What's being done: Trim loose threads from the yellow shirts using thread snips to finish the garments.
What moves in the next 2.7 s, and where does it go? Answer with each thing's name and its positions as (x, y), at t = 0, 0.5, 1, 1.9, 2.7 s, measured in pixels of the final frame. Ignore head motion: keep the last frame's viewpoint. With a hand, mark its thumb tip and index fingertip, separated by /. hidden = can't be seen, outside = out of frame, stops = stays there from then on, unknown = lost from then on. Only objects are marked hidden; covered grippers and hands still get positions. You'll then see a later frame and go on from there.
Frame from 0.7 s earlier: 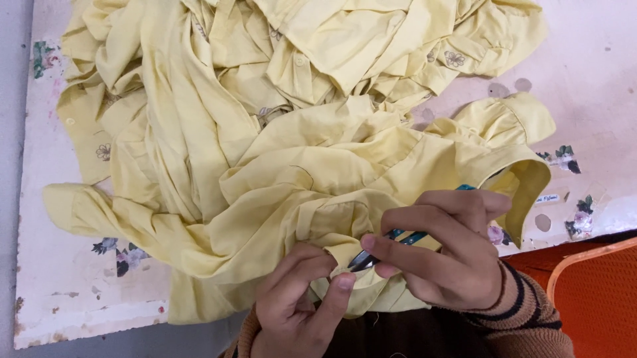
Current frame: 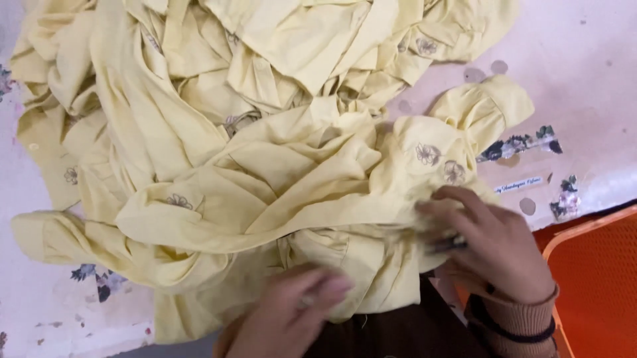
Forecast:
teal thread snips: (453, 243) (521, 288) (479, 264) (439, 265) (484, 289)
yellow embroidered shirt: (294, 207) (324, 200) (335, 203) (303, 202) (281, 203)
left hand: (345, 281)/(349, 290) (377, 237)/(387, 227) (347, 274)/(337, 254) (342, 262)/(335, 241) (291, 257)/(295, 242)
right hand: (439, 228)/(430, 202) (468, 280)/(477, 260) (445, 277)/(420, 277) (391, 278)/(380, 266) (432, 306)/(457, 307)

